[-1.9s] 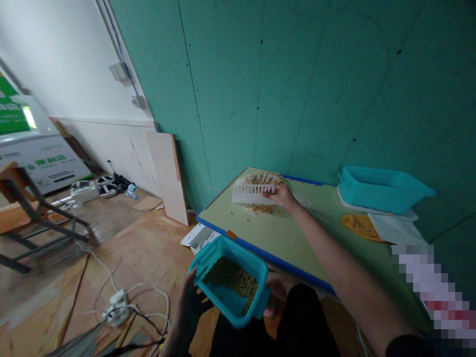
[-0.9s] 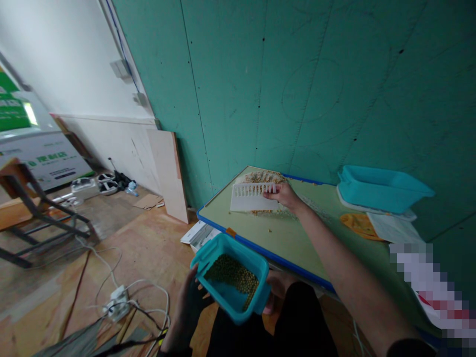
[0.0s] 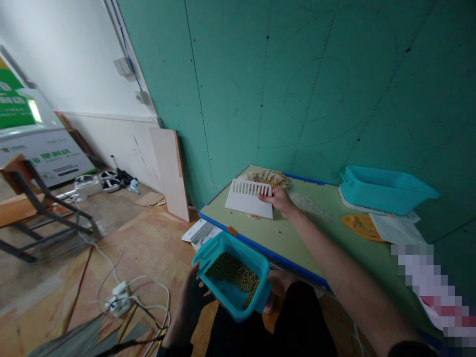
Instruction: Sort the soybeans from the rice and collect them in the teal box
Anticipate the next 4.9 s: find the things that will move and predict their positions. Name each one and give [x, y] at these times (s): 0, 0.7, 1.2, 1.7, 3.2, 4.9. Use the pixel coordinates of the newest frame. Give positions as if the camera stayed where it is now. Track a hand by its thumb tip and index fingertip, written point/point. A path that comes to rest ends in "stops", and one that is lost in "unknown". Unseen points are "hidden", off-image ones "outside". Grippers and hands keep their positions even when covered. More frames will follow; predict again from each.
teal box with beans: [232, 275] [232, 274] [235, 275] [242, 278] [244, 278] [253, 282]
white slotted plastic scraper: [249, 198] [247, 203] [248, 206] [247, 206] [248, 211] [295, 257]
left hand: [200, 262]/[207, 264] [200, 263]/[207, 264] [203, 263]/[211, 266] [207, 264]/[217, 266] [208, 264]/[217, 262] [219, 265]/[228, 262]
right hand: [256, 198]/[259, 197] [255, 202]/[257, 201] [255, 203]/[258, 202] [255, 204]/[257, 202] [256, 211]/[256, 207] [308, 260]/[302, 256]

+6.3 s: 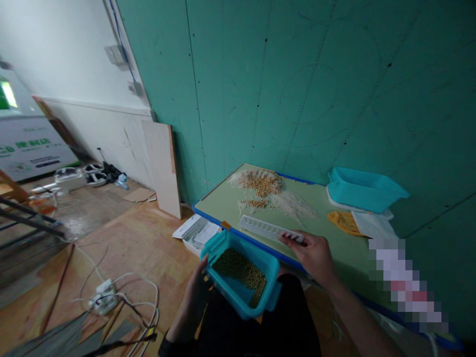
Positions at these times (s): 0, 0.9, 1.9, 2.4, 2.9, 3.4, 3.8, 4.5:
white slotted plastic scraper: [271, 232] [265, 230] [261, 237] [229, 225] [247, 227] [275, 223] [303, 213] [269, 186]
right hand: [281, 237]/[279, 235] [274, 236]/[272, 235] [271, 242]/[266, 239] [244, 239]/[233, 231] [254, 244]/[249, 234] [292, 243]/[281, 233] [310, 223]/[313, 235] [277, 189]/[278, 189]

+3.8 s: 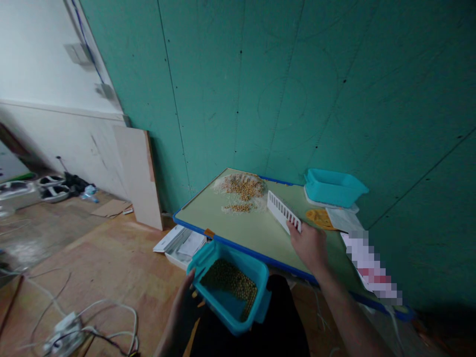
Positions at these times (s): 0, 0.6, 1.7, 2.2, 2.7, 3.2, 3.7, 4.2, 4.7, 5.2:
white slotted plastic scraper: [283, 213] [251, 190] [245, 196] [243, 196] [241, 199] [242, 200] [239, 203] [239, 205] [237, 208] [233, 211]
right hand: [290, 222]/[294, 233] [260, 192]/[261, 192] [250, 197]/[251, 195] [249, 198]/[251, 197] [247, 199]/[248, 197] [247, 200]/[248, 198] [245, 203]/[247, 201] [245, 205]/[246, 202] [244, 208]/[245, 206] [241, 211]/[242, 208]

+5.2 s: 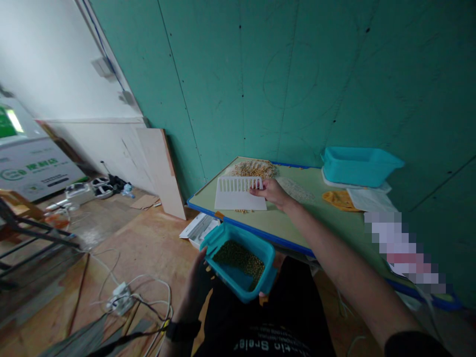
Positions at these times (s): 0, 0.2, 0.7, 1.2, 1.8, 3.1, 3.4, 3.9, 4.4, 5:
white slotted plastic scraper: [240, 193] [240, 193] [240, 194] [239, 195] [238, 196] [277, 212] [278, 219] [273, 215] [247, 217] [217, 210]
left hand: [206, 252]/[211, 250] [205, 251]/[211, 249] [204, 251]/[209, 249] [203, 253]/[208, 247] [205, 249]/[210, 247] [214, 246]/[226, 240] [214, 246]/[224, 237] [207, 245]/[217, 241] [196, 246]/[207, 248] [199, 248]/[206, 249]
right hand: [247, 193]/[250, 191] [247, 193]/[249, 192] [247, 194]/[249, 192] [247, 195]/[248, 192] [246, 197]/[246, 194] [291, 217]/[292, 221] [295, 225]/[290, 229] [287, 222]/[285, 226] [261, 224]/[261, 226] [229, 223]/[226, 217]

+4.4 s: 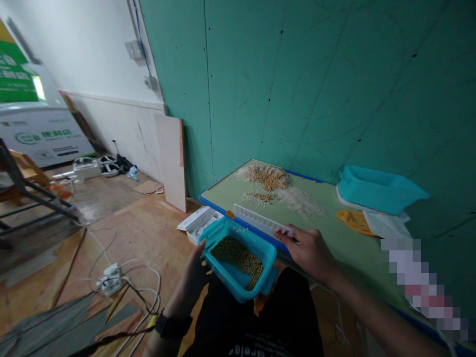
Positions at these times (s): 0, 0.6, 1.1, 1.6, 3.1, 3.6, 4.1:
white slotted plastic scraper: [263, 222] [231, 209] [253, 213] [276, 214] [276, 181] [271, 184] [269, 185]
left hand: [205, 242]/[214, 245] [207, 244]/[213, 246] [209, 245]/[214, 246] [210, 247]/[212, 244] [209, 251]/[211, 244] [209, 256]/[207, 246] [211, 252]/[211, 244]
right hand: [277, 232]/[275, 233] [242, 224]/[239, 217] [262, 234]/[257, 226] [298, 238]/[289, 234] [285, 185]/[287, 186] [279, 187]/[283, 191] [277, 188]/[280, 192]

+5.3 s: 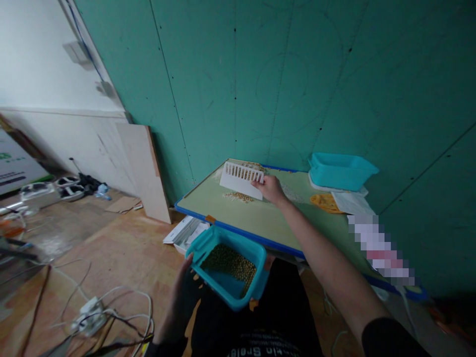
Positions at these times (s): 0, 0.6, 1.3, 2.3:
white slotted plastic scraper: [242, 180] [239, 185] [235, 188] [233, 195]
right hand: [251, 183]/[253, 186] [249, 186]/[253, 191] [246, 189]/[247, 190] [241, 196]/[245, 196]

